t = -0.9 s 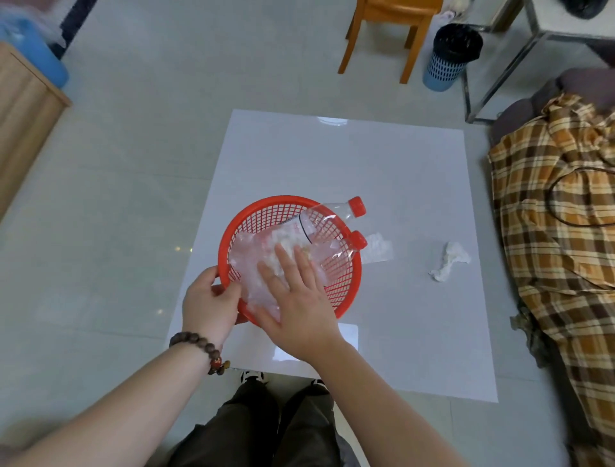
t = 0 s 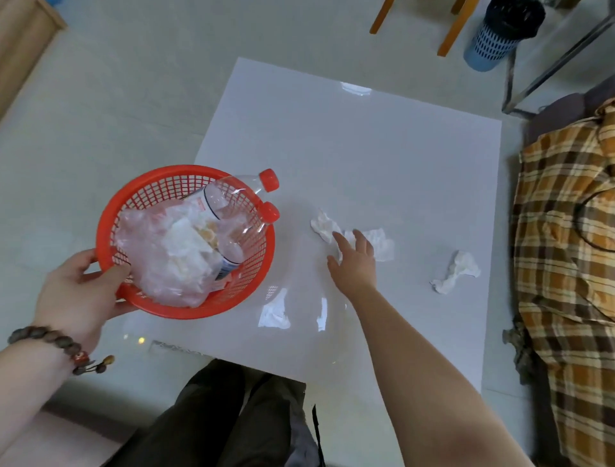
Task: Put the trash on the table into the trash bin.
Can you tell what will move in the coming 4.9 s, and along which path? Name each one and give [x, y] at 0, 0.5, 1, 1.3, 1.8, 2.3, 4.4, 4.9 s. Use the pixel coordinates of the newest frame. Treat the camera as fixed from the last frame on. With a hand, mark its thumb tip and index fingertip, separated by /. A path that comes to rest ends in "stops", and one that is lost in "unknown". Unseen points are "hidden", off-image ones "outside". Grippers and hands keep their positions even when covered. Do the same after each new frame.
red plastic basket bin: [185, 242] [184, 259] [221, 242] [266, 247] [237, 238] [245, 245] [356, 259] [419, 268]
small crumpled white tissue: [327, 228] [310, 229] [278, 202] [201, 233] [196, 226] [213, 232] [333, 244] [379, 257]
flat folded white tissue: [375, 245] [375, 245] [375, 245] [375, 245] [375, 245] [349, 248] [355, 267] [411, 279]
long twisted white tissue: [456, 271] [456, 271] [456, 271] [456, 271] [456, 271] [456, 271] [456, 272] [562, 289]
left hand: [124, 264]/[125, 251] [126, 289]/[130, 275] [169, 264]/[165, 254] [201, 255]/[199, 245] [187, 259]/[178, 250] [198, 269]/[196, 255] [327, 279]/[321, 265] [370, 297]/[368, 283]
right hand: [332, 256]/[337, 232] [315, 247]/[303, 233] [280, 209]/[281, 179] [199, 246]/[208, 206] [316, 223]/[326, 196] [351, 258]/[352, 249] [452, 290]/[451, 260] [565, 297]/[593, 260]

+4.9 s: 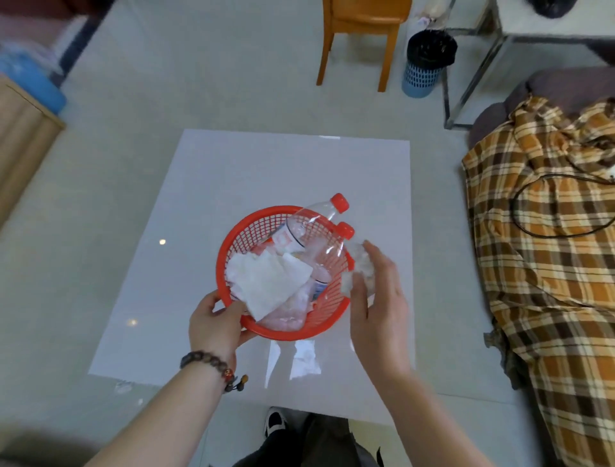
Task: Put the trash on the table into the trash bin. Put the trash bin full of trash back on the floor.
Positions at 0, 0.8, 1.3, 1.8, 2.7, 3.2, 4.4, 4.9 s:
red plastic basket bin: [285, 272] [328, 342] [453, 405] outside [580, 135] [538, 65] [465, 30] [437, 85]
small crumpled white tissue: [238, 268] [273, 320] [399, 352] [591, 332] [540, 112] [509, 48] [445, 24] [423, 80]
flat folded white tissue: [274, 282] [306, 360] [427, 402] outside [566, 133] [528, 62] [455, 30] [429, 86]
long twisted white tissue: [359, 269] [372, 370] [478, 446] outside [592, 165] [550, 92] [475, 40] [444, 94]
left hand: [244, 302]/[239, 290] [272, 359]/[271, 347] [380, 380]/[381, 373] [580, 360]/[584, 358] [536, 122]/[543, 130] [499, 60]/[500, 63] [436, 22]/[439, 29] [414, 83]/[418, 84]
right hand: [358, 274]/[363, 242] [393, 391]/[431, 352] [564, 449]/[557, 412] outside outside [596, 63]/[581, 66] [496, 32]/[492, 36] [459, 88]/[458, 88]

